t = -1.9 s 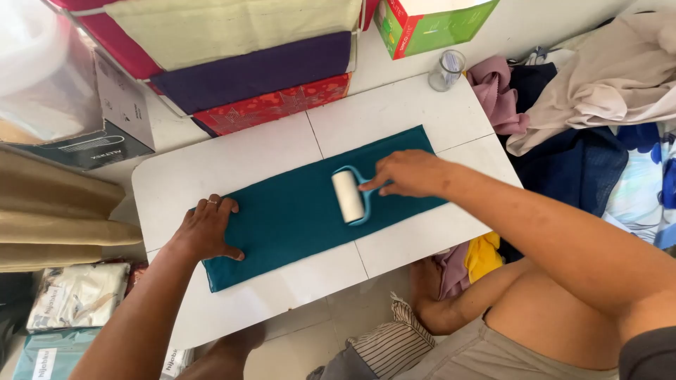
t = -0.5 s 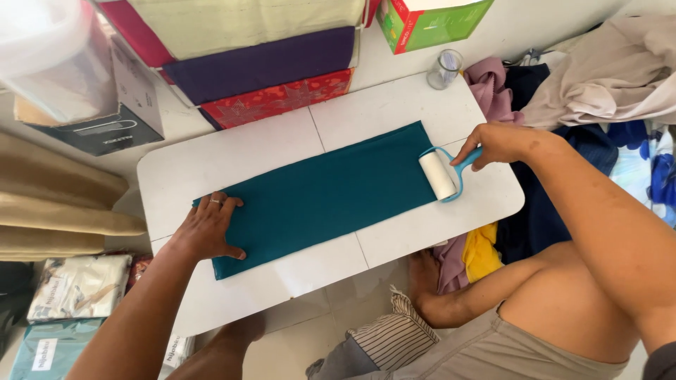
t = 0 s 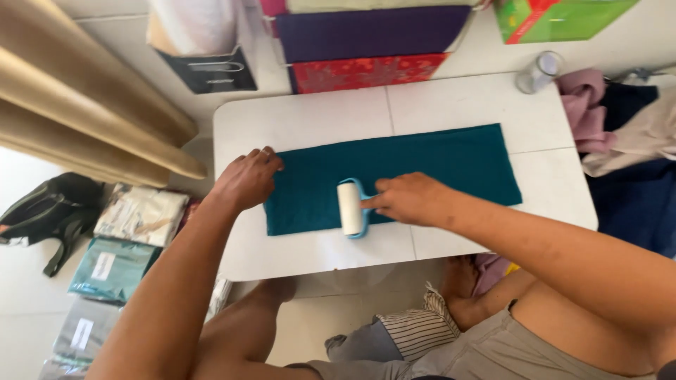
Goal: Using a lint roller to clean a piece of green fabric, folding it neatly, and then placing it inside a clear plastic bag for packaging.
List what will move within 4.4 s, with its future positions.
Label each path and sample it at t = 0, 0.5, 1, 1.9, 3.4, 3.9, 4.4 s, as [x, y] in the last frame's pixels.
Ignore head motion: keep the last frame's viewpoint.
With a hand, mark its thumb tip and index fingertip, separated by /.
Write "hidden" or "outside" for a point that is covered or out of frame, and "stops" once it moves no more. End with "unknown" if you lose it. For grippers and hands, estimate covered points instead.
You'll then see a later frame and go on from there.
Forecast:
blue-handled lint roller: [355, 207] [293, 209] [375, 161] [354, 170] outside outside outside
left hand: [269, 180]/[276, 169] [259, 178]/[275, 169] [256, 186]/[262, 170] [270, 197]/[274, 175] [293, 162]/[302, 137] [281, 173]/[294, 153] [284, 167]/[288, 156]
right hand: [380, 211]/[365, 209] [312, 211]/[300, 207] [393, 158]/[382, 155] [382, 169]/[363, 167] [605, 2]/outside [465, 149]/[458, 123] [496, 144]/[491, 134]

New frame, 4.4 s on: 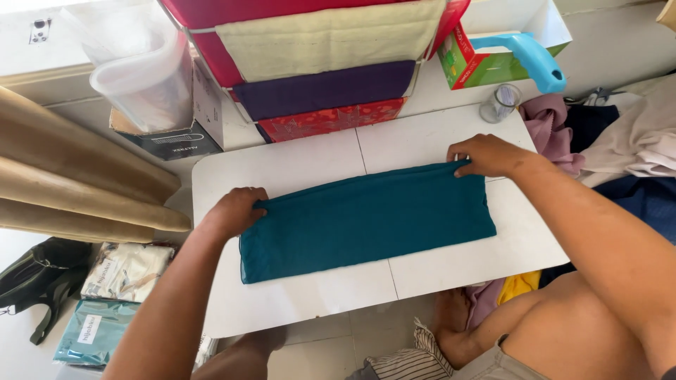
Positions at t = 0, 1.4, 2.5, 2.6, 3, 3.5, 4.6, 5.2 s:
blue-handled lint roller: [522, 51] [522, 51] [378, 170] [376, 186] [423, 177] [463, 169] [457, 186] [453, 183]
left hand: [260, 213]/[264, 201] [255, 262]/[262, 227] [273, 250]/[271, 222] [273, 253]/[270, 224] stops
right hand: [457, 173]/[452, 165] [474, 218]/[443, 180] [406, 166]/[398, 149] [395, 182]/[390, 171] [453, 172]/[436, 166] [489, 162]/[473, 158] [480, 173]/[486, 176] [480, 171]/[486, 178]

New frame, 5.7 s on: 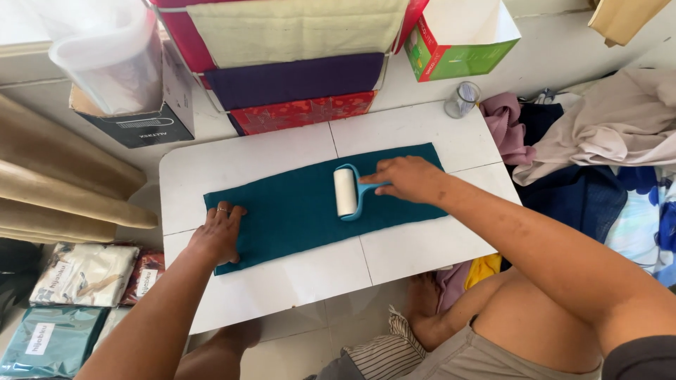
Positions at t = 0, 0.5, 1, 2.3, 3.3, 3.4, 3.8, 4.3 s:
blue-handled lint roller: [352, 191] [439, 181] [452, 178] [408, 195] [253, 233] [236, 236] [223, 234] [246, 228]
left hand: [234, 260]/[240, 216] [234, 261]/[241, 216] [235, 261]/[243, 216] [234, 260]/[240, 214] [203, 230]/[214, 207] [202, 229]/[211, 206] [199, 231]/[206, 211] [208, 236]/[216, 215]
right hand: [378, 188]/[361, 182] [467, 182]/[451, 171] [472, 173]/[465, 164] [439, 198]/[420, 186] [282, 230]/[263, 224] [266, 232]/[249, 228] [246, 230]/[235, 226] [266, 221]/[252, 215]

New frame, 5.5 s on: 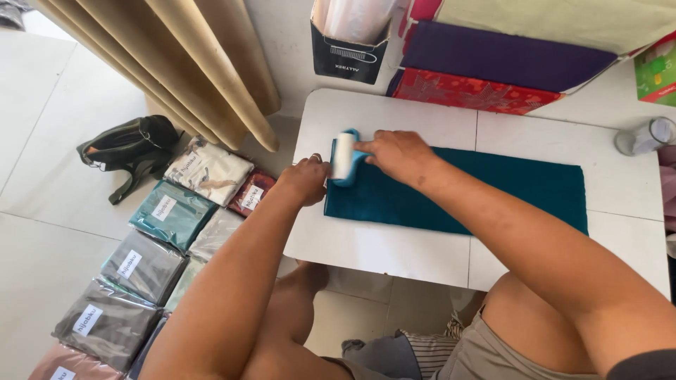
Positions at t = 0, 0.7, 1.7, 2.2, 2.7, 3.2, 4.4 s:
blue-handled lint roller: [346, 157] [445, 184] [582, 215] [574, 240] outside outside outside
teal green fabric: [456, 190] [456, 190] [456, 190] [456, 190] [456, 190] [456, 190] [452, 206]
left hand: [322, 189]/[327, 174] [337, 199]/[341, 185] [341, 200]/[333, 183] [339, 197]/[332, 179] [385, 194]/[383, 171] [427, 180]/[417, 150] [493, 178]/[465, 149]
right hand: [370, 159]/[357, 148] [479, 192]/[460, 180] [608, 218]/[604, 212] [604, 240]/[599, 236] outside outside [564, 206]/[582, 214]

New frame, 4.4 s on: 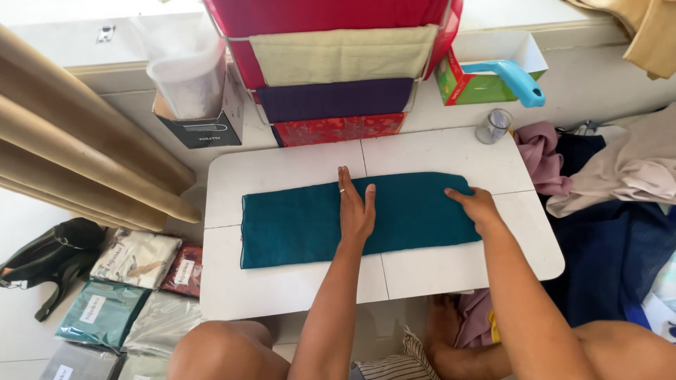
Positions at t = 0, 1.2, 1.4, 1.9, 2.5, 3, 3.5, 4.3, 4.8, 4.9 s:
blue-handled lint roller: [505, 74] [505, 74] [505, 74] [505, 74] [505, 74] [505, 74] [393, 165] [380, 168] [380, 167] [386, 191]
teal green fabric: [361, 217] [345, 211] [337, 212] [336, 217] [355, 208] [355, 215] stops
left hand: [371, 186]/[344, 168] [305, 194]/[298, 189] [295, 200]/[291, 188] [279, 208]/[272, 188] [368, 222]/[336, 196] [313, 221]/[322, 184] [324, 240]/[318, 206] [319, 248]/[313, 210] stops
right hand: [443, 190]/[465, 192] [325, 186]/[336, 169] [354, 187]/[363, 172] [344, 207]/[349, 187] [361, 207]/[362, 171] [481, 61]/[535, 17] [420, 175]/[417, 157] [397, 171]/[394, 160] [396, 176]/[392, 164] [404, 190]/[403, 181]

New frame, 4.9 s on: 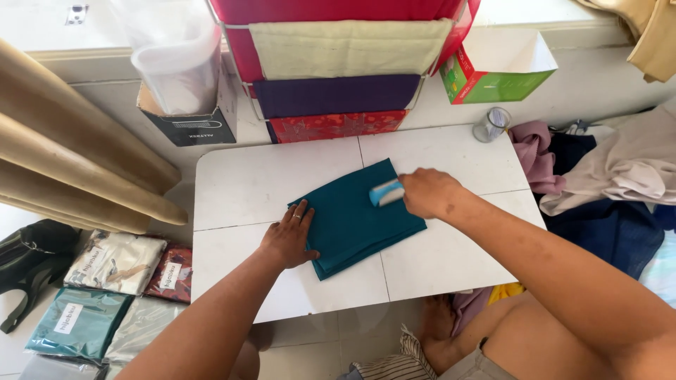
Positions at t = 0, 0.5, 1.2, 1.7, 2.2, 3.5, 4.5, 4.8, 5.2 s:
blue-handled lint roller: [389, 192] [402, 215] [375, 225] [362, 231] [377, 222] [335, 234] [368, 173] [310, 195] [306, 206]
left hand: [316, 252]/[310, 211] [323, 245]/[312, 212] [320, 260]/[310, 220] [327, 257]/[310, 221] [323, 265]/[310, 218] [282, 219]/[283, 199] [277, 222]/[277, 205] [276, 226]/[275, 208] [287, 221]/[295, 204]
right hand: [409, 193]/[407, 182] [419, 217]/[419, 209] [413, 213]/[388, 212] [402, 223]/[376, 222] [414, 211]/[388, 212] [351, 249]/[346, 235] [393, 162]/[374, 157] [336, 183]/[316, 178] [333, 194]/[312, 189]

